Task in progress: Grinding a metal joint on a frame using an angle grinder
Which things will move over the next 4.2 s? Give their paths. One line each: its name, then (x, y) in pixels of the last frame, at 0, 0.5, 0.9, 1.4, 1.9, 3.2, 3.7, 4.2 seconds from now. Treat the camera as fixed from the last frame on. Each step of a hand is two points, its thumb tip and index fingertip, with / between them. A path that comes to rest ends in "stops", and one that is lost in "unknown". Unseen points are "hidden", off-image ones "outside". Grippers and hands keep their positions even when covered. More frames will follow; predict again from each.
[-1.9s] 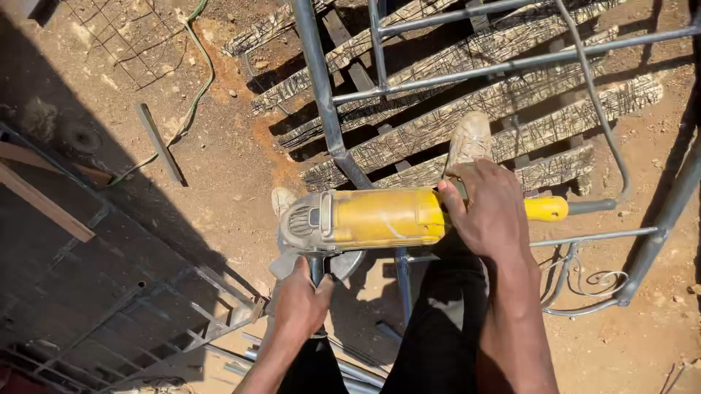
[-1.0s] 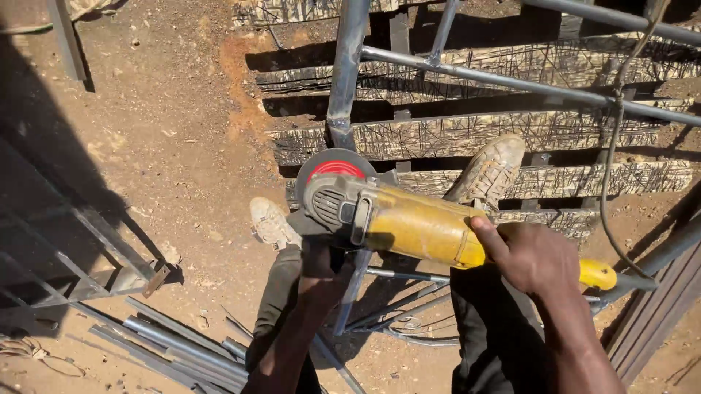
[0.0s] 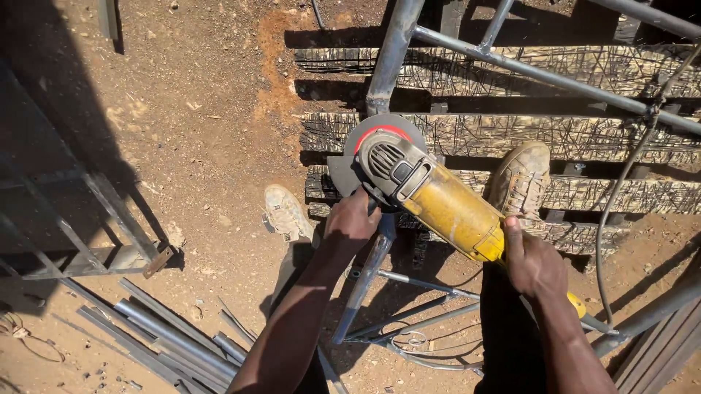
yellow angle grinder: (444, 206) (443, 195) (447, 187) (456, 193) (457, 190) (477, 207) (473, 192) (474, 198)
left hand: (376, 208)/(367, 188) (373, 193)/(368, 181) (374, 182)/(366, 173) (381, 193)/(370, 183) (376, 188)/(370, 184) (395, 177)/(387, 171) (377, 158)/(385, 164) (385, 174)/(382, 159)
right hand: (511, 219)/(510, 265) (510, 214)/(506, 257) (518, 201)/(510, 239) (528, 206)/(511, 248) (529, 206)/(510, 247) (547, 221)/(521, 249) (546, 214)/(520, 247) (543, 220)/(513, 235)

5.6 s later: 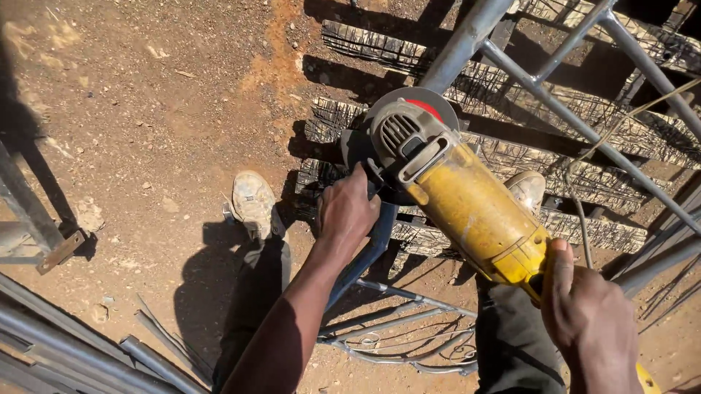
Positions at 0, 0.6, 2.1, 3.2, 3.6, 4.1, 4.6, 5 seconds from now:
yellow angle grinder: (466, 202) (462, 217) (510, 220) (495, 197) (500, 213) (505, 224) (502, 219) (496, 210)
left hand: (376, 204)/(364, 173) (378, 222)/(372, 189) (422, 226)/(403, 205) (410, 194)/(406, 218) (410, 221)/(398, 191) (419, 226)/(398, 193) (409, 225)/(399, 209) (405, 216)/(390, 192)
right hand: (555, 240)/(545, 309) (552, 255)/(539, 320) (614, 244)/(607, 296) (600, 230)/(587, 282) (599, 239)/(589, 295) (609, 253)/(624, 315) (599, 251)/(595, 319) (594, 246)/(594, 315)

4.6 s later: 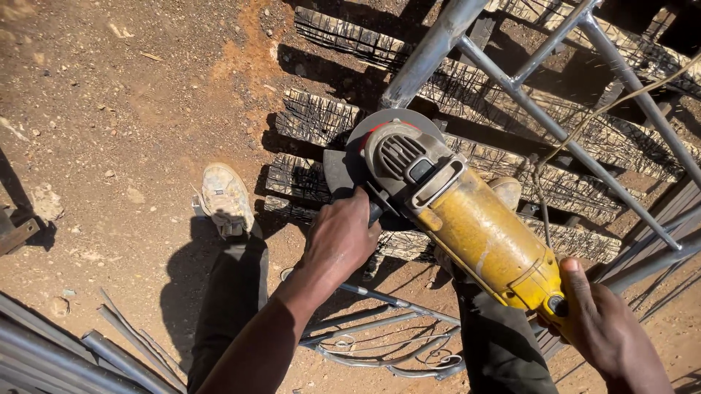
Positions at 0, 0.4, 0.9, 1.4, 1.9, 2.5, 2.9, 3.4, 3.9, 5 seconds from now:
yellow angle grinder: (473, 224) (467, 215) (461, 210) (472, 215) (466, 217) (475, 223) (468, 221) (471, 221) (462, 218) (467, 226)
left hand: (378, 226)/(369, 209) (374, 216)/(361, 191) (367, 215)/(354, 194) (374, 213)/(363, 190) (375, 219)/(358, 185) (383, 225)/(371, 205) (376, 219)/(363, 195) (381, 218)/(362, 180) (374, 209)/(357, 173) (378, 213)/(367, 187)
right hand: (568, 261)/(561, 330) (563, 255)/(560, 327) (555, 255)/(567, 323) (565, 260)/(553, 320) (557, 264)/(558, 324) (568, 274)/(571, 318) (563, 265)/(571, 323) (560, 265)/(557, 324) (549, 263)/(554, 317) (558, 267)/(559, 323)

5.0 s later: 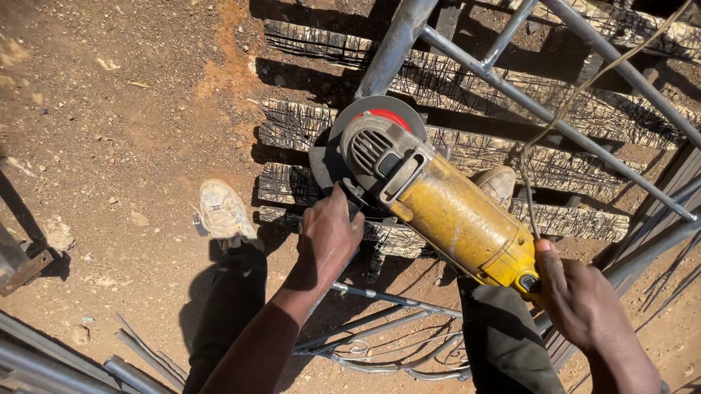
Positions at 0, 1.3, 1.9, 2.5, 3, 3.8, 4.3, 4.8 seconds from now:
yellow angle grinder: (447, 213) (434, 217) (434, 206) (446, 200) (443, 203) (435, 207) (446, 220) (454, 219)
left hand: (360, 210)/(348, 186) (342, 207)/(331, 198) (354, 189)/(338, 172) (362, 196)/(344, 162) (362, 197)/(341, 164) (349, 202)/(334, 183) (360, 216)/(338, 182) (368, 210)/(351, 186)
right hand: (539, 245)/(548, 301) (517, 259)/(499, 262) (518, 250)/(495, 295) (539, 245)/(511, 282) (528, 264)/(517, 277) (523, 250)/(507, 298) (527, 252)/(512, 299) (538, 251)/(518, 283)

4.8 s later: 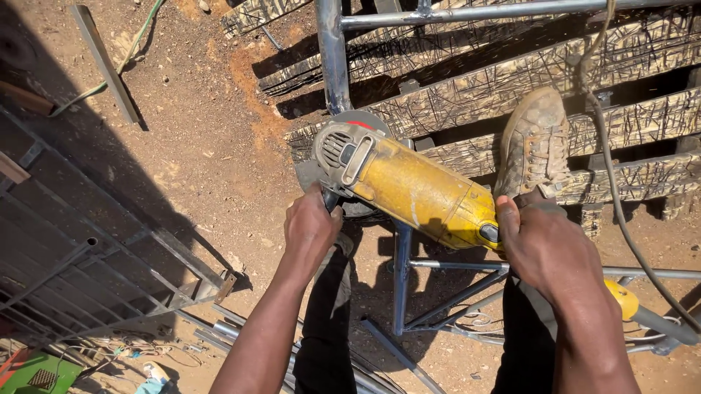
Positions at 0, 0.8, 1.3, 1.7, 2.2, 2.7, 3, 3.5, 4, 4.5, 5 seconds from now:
yellow angle grinder: (411, 188) (420, 176) (412, 179) (412, 180) (425, 179) (434, 184) (438, 170) (439, 168) (445, 175) (452, 176) (448, 171)
left hand: (336, 206)/(321, 191) (343, 198)/(330, 190) (339, 200)/(325, 182) (341, 198)/(320, 171) (344, 199)/(333, 188) (346, 197)/(334, 187) (350, 183)/(336, 171) (350, 183)/(338, 168) (326, 180)/(339, 158) (331, 172)/(348, 165) (325, 171)/(340, 159)
right hand: (499, 195)/(516, 231) (509, 202)/(521, 225) (512, 197)/(525, 224) (504, 205)/(518, 219) (519, 192)/(522, 227) (518, 224)/(527, 225) (527, 203)/(534, 230) (529, 223)/(536, 225) (533, 205)/(520, 247) (543, 203)/(525, 246) (533, 201)/(511, 250)

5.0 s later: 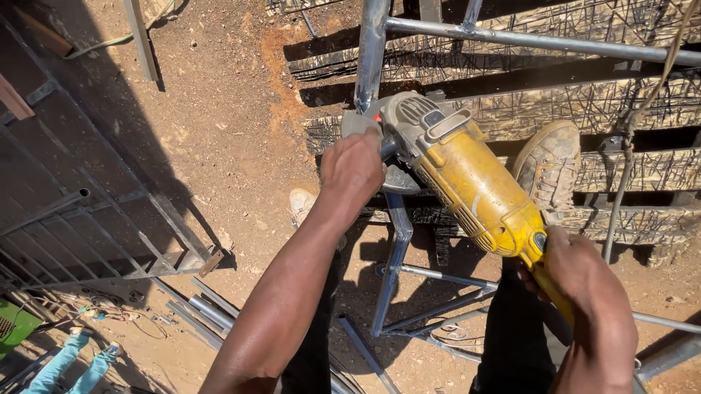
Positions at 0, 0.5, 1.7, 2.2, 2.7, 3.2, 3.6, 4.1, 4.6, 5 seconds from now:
yellow angle grinder: (476, 182) (474, 186) (462, 189) (438, 194) (415, 194) (398, 192) (404, 192) (395, 188) (389, 190) (396, 185)
left hand: (356, 161)/(371, 152) (360, 155)/(376, 156) (364, 181)/(361, 164) (362, 198)/(347, 181) (360, 209)/(349, 203) (357, 208)/(348, 186) (360, 207)/(351, 182) (350, 204)/(345, 179) (346, 209)/(339, 186) (349, 202)/(341, 180)
right hand: (554, 224)/(523, 267) (555, 226)/(532, 270) (542, 217)/(527, 267) (523, 223)/(530, 275) (489, 226)/(518, 275) (458, 220)/(485, 271) (477, 222)/(509, 271) (458, 215)/(498, 264) (450, 217)/(488, 268) (461, 210)/(501, 264)

